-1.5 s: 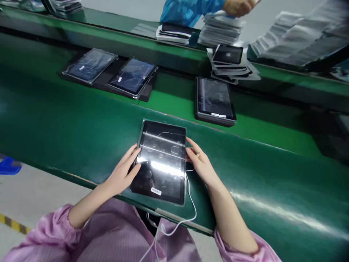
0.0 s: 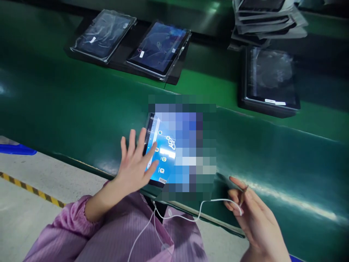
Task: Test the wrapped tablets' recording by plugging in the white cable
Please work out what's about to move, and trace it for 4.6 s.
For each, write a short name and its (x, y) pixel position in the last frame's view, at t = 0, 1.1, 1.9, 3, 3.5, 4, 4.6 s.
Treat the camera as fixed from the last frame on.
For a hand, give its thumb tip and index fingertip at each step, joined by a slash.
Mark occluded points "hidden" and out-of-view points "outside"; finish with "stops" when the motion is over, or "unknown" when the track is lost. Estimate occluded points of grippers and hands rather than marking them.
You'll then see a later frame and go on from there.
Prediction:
black tablet in clear wrap: (172, 154) (172, 154) (172, 154) (131, 143) (130, 140) (129, 134) (128, 130)
white cable with plug: (198, 216) (181, 208) (168, 200) (170, 121) (159, 117) (148, 118) (127, 107)
left hand: (156, 161)/(159, 145) (166, 157)/(164, 143) (150, 116)/(155, 99) (108, 106)/(113, 98) (102, 106)/(109, 98) (100, 106)/(107, 97) (101, 107)/(104, 91)
right hand: (244, 191)/(232, 180) (209, 169)/(201, 162) (194, 163)/(189, 152) (166, 100)/(166, 101) (154, 103)/(156, 105) (146, 95)/(152, 109) (105, 170)/(99, 167)

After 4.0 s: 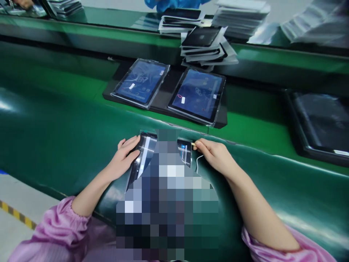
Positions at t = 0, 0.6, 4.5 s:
black tablet in clear wrap: (161, 175) (155, 172) (158, 167)
white cable with plug: (197, 167) (189, 166) (189, 166)
left hand: (138, 150)/(143, 138) (139, 151)/(138, 130) (140, 159)/(141, 129)
right hand: (195, 142)/(195, 152) outside/(153, 250) outside/(221, 261)

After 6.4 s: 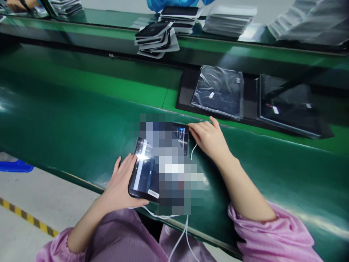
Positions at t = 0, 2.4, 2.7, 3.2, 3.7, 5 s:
black tablet in clear wrap: (161, 163) (240, 33) (201, 88) stops
white cable with plug: (192, 156) (177, 160) (179, 180) (183, 203) (185, 206) (115, 211)
left hand: (144, 198)/(135, 155) (162, 102)/(152, 83) (170, 127)/(168, 120) (174, 132)/(173, 125) (173, 129)/(174, 122) (177, 131)/(182, 122)
right hand: (190, 129)/(186, 127) (205, 105)/(192, 103) (165, 127)/(158, 124) (174, 137)/(163, 130) (177, 139)/(165, 136) (168, 144)/(161, 143)

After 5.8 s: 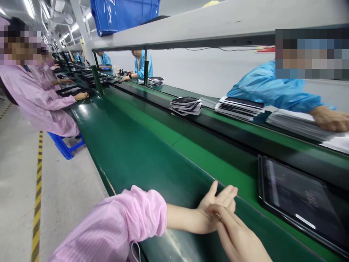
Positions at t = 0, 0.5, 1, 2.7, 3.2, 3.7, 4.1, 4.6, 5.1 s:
white cable with plug: (135, 250) (135, 251) (135, 250) hidden hidden hidden outside outside outside
left hand: (222, 206)/(232, 200) (225, 208)/(231, 197) (228, 207)/(233, 199) (220, 199)/(234, 194) unknown

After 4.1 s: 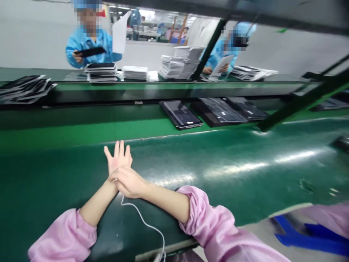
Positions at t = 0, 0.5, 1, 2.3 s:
white cable with plug: (153, 227) (151, 241) stops
left hand: (128, 155)/(129, 146) (130, 158)/(132, 153) (137, 160)/(139, 165) (136, 158)/(134, 149)
right hand: (115, 181)/(108, 181) (114, 205)/(109, 209) (113, 210)/(112, 209) (112, 206)/(110, 208)

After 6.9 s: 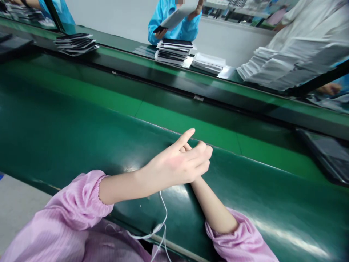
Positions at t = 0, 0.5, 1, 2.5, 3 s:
left hand: (192, 160)/(199, 157) (180, 151)/(201, 140) (184, 152)/(183, 150) (186, 154)/(185, 150) (240, 182)/(237, 183)

